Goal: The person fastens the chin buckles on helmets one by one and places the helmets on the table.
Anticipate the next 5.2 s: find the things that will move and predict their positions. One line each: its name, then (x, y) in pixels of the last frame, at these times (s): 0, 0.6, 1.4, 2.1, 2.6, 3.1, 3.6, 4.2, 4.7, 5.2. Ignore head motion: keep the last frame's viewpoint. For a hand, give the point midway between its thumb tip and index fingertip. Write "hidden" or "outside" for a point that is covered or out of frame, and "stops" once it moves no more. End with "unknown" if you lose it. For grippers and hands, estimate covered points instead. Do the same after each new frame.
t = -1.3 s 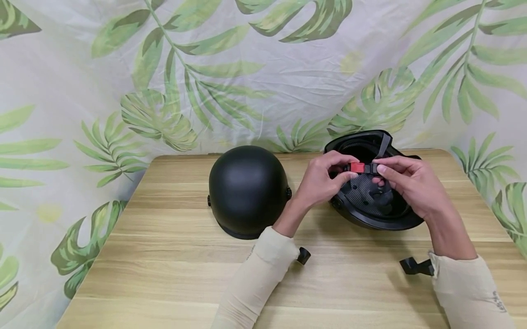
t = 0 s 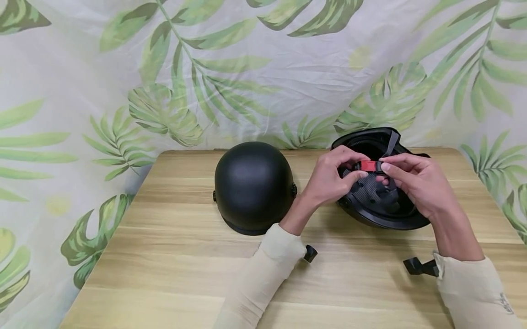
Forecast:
black helmet: (382, 180) (382, 178) (383, 179) (382, 179) (382, 180) (379, 180) (370, 178) (362, 175) (363, 175) (358, 175)
left hand: (356, 168) (355, 166) (331, 154) (324, 162) (323, 161) (321, 158) (321, 155) (317, 153) (321, 155) (322, 155)
right hand: (369, 166) (370, 164) (409, 151) (414, 163) (406, 168) (403, 171) (391, 174) (389, 178) (390, 179) (385, 182)

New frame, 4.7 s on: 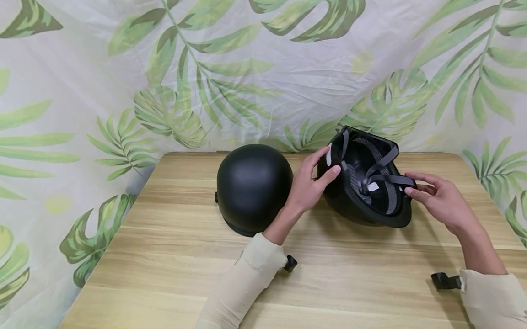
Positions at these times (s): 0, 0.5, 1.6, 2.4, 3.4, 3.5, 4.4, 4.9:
black helmet: (364, 178) (359, 178) (351, 177) (347, 181) (345, 182) (345, 182) (346, 181) (356, 179)
right hand: (391, 182) (386, 186) (375, 194) (366, 201) (361, 161) (358, 159) (353, 157) (373, 152)

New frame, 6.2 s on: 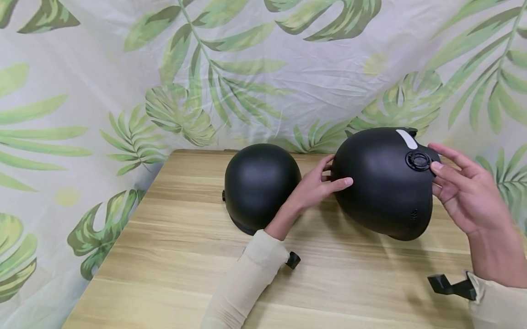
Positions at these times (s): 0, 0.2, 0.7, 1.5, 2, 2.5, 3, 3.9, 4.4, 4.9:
black helmet: (383, 183) (382, 183) (380, 181) (381, 181) (378, 182) (382, 184) (384, 184) (387, 189) stops
left hand: (333, 166) (331, 164) (327, 161) (327, 159) (324, 158) (331, 163) (337, 165) (340, 171) (341, 171) (343, 174)
right hand: (420, 156) (420, 156) (420, 156) (422, 152) (414, 156) (415, 158) (413, 158) (411, 160) stops

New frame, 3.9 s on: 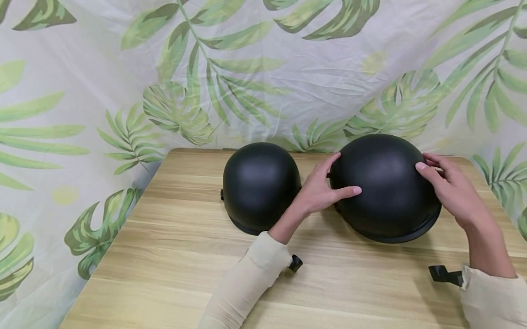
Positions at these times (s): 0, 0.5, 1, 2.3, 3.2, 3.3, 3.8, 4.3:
black helmet: (385, 187) (386, 188) (388, 190) (385, 197) stops
left hand: (338, 169) (339, 170) (342, 173) (346, 179) (349, 180) (349, 180) (349, 179) (343, 174)
right hand: (409, 159) (406, 160) (408, 161) (404, 172) (398, 176) stops

